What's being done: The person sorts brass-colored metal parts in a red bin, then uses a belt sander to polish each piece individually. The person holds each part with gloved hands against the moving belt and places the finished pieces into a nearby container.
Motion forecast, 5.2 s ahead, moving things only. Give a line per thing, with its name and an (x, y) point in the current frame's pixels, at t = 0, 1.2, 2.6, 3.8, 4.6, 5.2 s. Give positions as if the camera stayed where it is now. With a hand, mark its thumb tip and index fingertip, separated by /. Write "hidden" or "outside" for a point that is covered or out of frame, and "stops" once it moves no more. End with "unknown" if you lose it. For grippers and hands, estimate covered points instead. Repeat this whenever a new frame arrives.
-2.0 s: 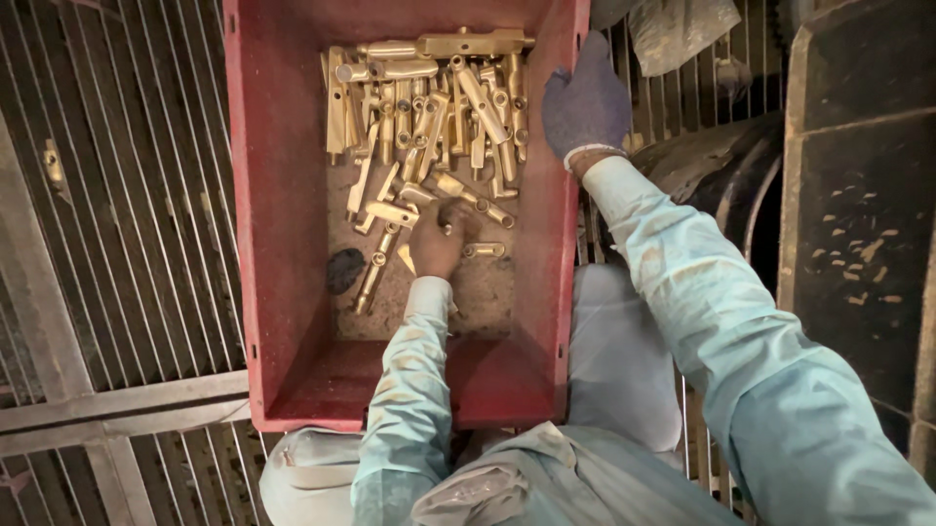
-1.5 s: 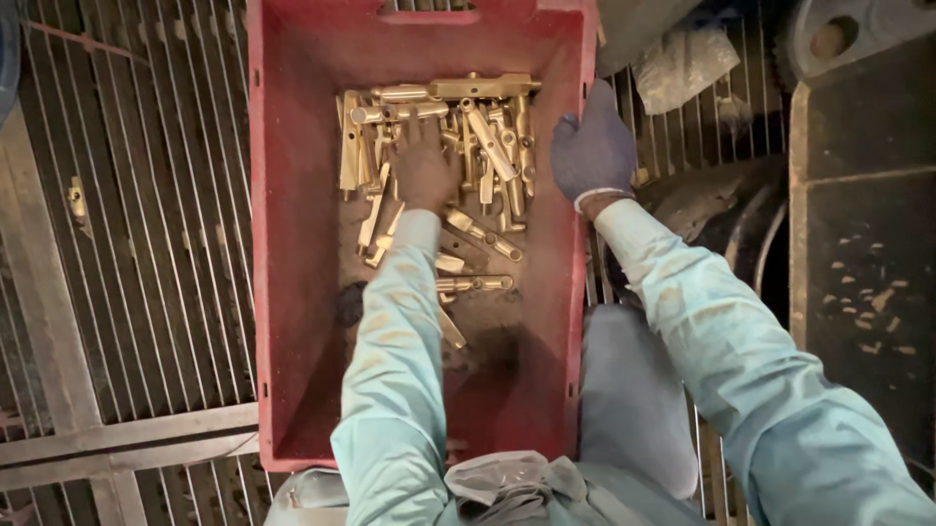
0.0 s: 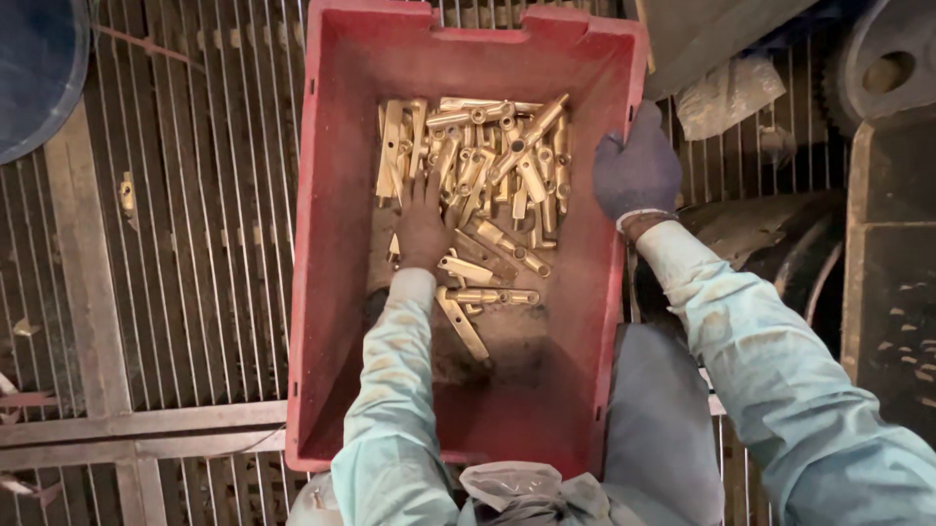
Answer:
pile of brass handle parts: (471, 187) (485, 176) (470, 186) (457, 196) (458, 192) (449, 192)
left hand: (456, 210)/(435, 167) (503, 127)/(488, 89) (499, 249)/(498, 204) (457, 261)/(450, 249) (419, 204)/(405, 177) (487, 267)/(473, 240)
right hand: (609, 135)/(635, 113) (620, 124)/(644, 101) (604, 130)/(628, 107) (595, 129)/(616, 113) (594, 125)/(617, 112) (594, 117)/(617, 103)

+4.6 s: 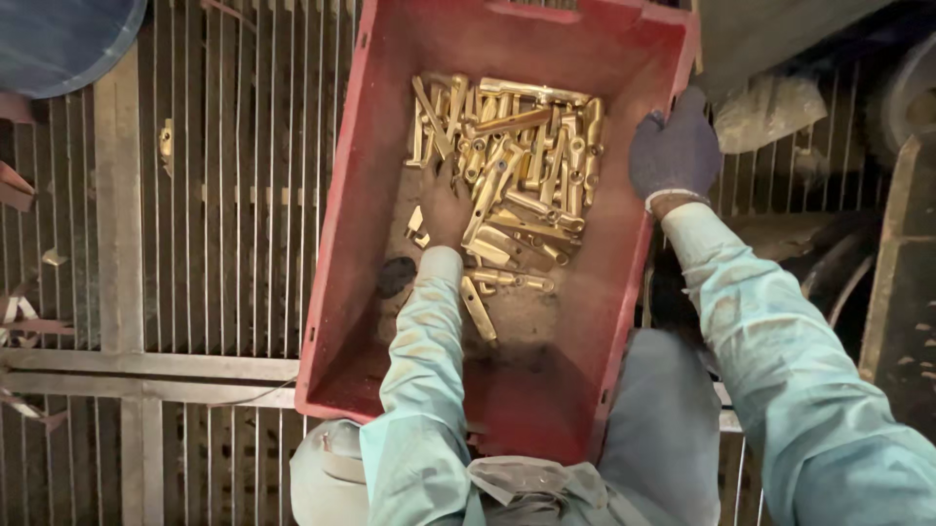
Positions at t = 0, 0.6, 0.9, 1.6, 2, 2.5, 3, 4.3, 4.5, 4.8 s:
red plastic bin: (490, 219) (487, 212) (487, 211) (487, 221) (492, 209) stops
left hand: (459, 181)/(449, 154) (520, 251)/(508, 223) (541, 335)/(535, 293) (542, 430)/(529, 384) (473, 284)/(458, 259) (471, 144)/(411, 111) (445, 161)/(436, 161) (458, 204)/(450, 163) (466, 321)/(464, 273) (510, 440)/(510, 394)
right hand: (653, 114)/(677, 104) (653, 107)/(678, 95) (652, 99)/(677, 93) (647, 99)/(672, 88) (651, 91)/(677, 81) (665, 94)/(689, 84) (665, 85)/(692, 73) (654, 80)/(680, 73) stops

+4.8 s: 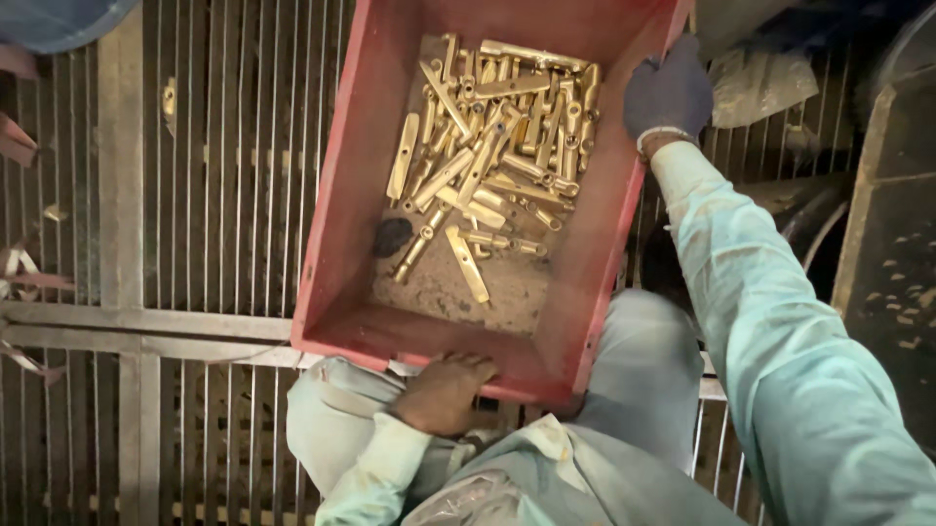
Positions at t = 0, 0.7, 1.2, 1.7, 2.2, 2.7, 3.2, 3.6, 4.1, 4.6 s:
red plastic bin: (486, 178) (477, 199) (475, 209) (479, 218) (490, 229) (478, 234) (462, 243) (476, 167) (469, 146) (478, 149)
dark work glove: (390, 235) (390, 235) (390, 235) (390, 235) (390, 235) (390, 235) (390, 235) (390, 235) (405, 208) (421, 179)
left hand: (491, 409)/(494, 365) (480, 383)/(496, 364) (485, 386)/(496, 369) (487, 387)/(493, 373) (499, 397)/(507, 374) (420, 337)/(395, 304) (333, 294)/(304, 256) (350, 247)/(348, 207) (404, 195)/(404, 189) (414, 192)/(407, 170)
right hand: (651, 60)/(671, 55) (645, 60)/(659, 60) (625, 147)/(675, 108) (604, 259)/(647, 224) (609, 256)/(644, 229) (599, 253)/(628, 216) (594, 242)/(615, 214) (598, 208)/(625, 176) (595, 191)/(622, 169) (597, 186)/(621, 167)

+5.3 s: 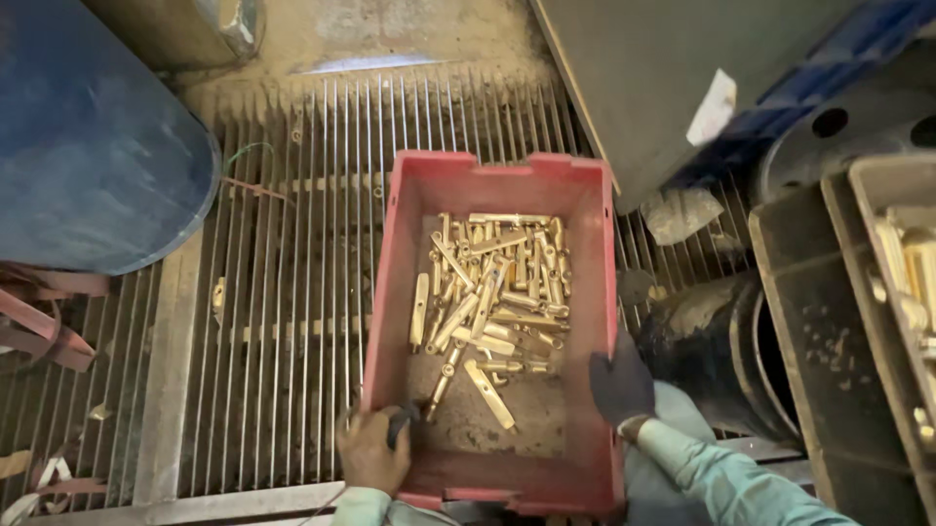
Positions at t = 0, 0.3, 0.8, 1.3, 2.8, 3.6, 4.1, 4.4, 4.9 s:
red plastic bin: (494, 329) (499, 340) (488, 328) (478, 347) stops
dark work glove: (399, 422) (417, 436) (423, 441) outside outside outside outside outside outside
left hand: (403, 424)/(397, 417) (419, 432)/(414, 419) (434, 445)/(418, 432) outside outside outside outside outside outside
right hand: (599, 354)/(612, 331) (598, 362)/(613, 341) (597, 381)/(606, 367) outside outside outside outside outside outside

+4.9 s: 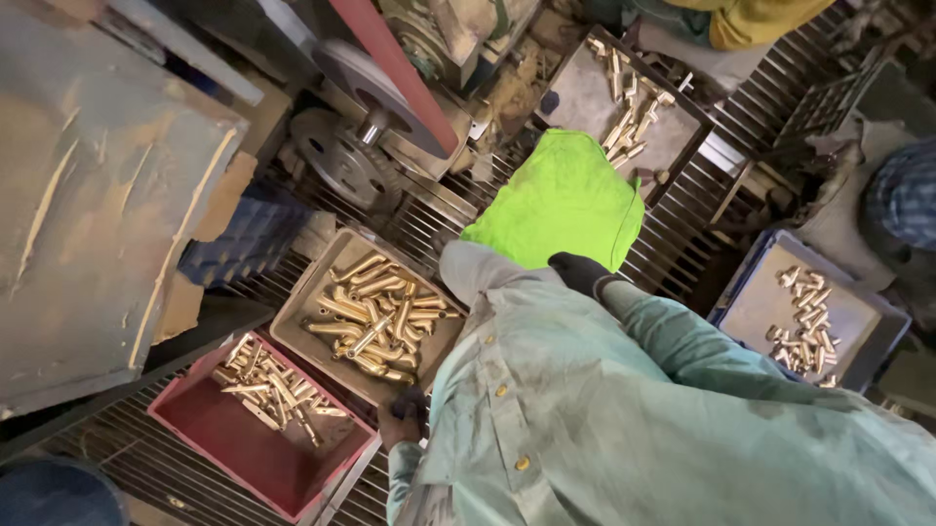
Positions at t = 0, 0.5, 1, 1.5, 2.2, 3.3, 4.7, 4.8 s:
dark work glove: (409, 403) (406, 371) hidden hidden (468, 233) (532, 133) (542, 129) (543, 131)
left hand: (413, 397)/(392, 389) (407, 362)/(395, 349) (436, 307)/(434, 302) (423, 246)/(424, 251) (463, 225)/(453, 221) (513, 151)/(498, 142) (544, 154)/(523, 133) (547, 156)/(533, 139)
right hand: (549, 270)/(548, 262) (540, 228)/(538, 215) (532, 184)/(531, 183) (550, 173)/(543, 180) (581, 88)/(588, 75) (567, 89)/(561, 105) (561, 104)/(562, 101) (565, 104)/(563, 101)

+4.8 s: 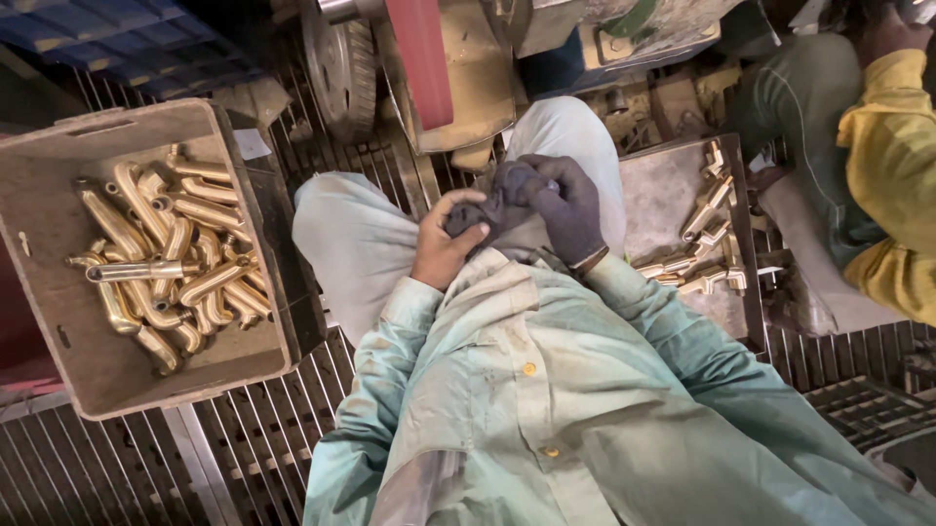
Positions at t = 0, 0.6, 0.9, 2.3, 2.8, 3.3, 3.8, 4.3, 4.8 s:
dark work glove: (494, 203) (496, 202) (485, 202) (489, 214) (483, 225) (497, 212) (506, 204) (502, 214) (490, 214)
left hand: (486, 231)/(480, 202) (492, 226)/(473, 219) (483, 213)/(467, 206) (479, 222)/(495, 202) (471, 201)/(478, 190) (459, 168)/(487, 180) (464, 174)/(501, 177) (485, 192)/(493, 175) (462, 180)/(467, 176)
right hand: (534, 190)/(534, 185) (522, 192)/(532, 181) (498, 222)/(499, 175) (510, 204)/(503, 180) (501, 223)/(482, 202) (507, 226)/(493, 205) (514, 209)/(503, 181) (524, 179)/(508, 174) (498, 202)/(517, 169)

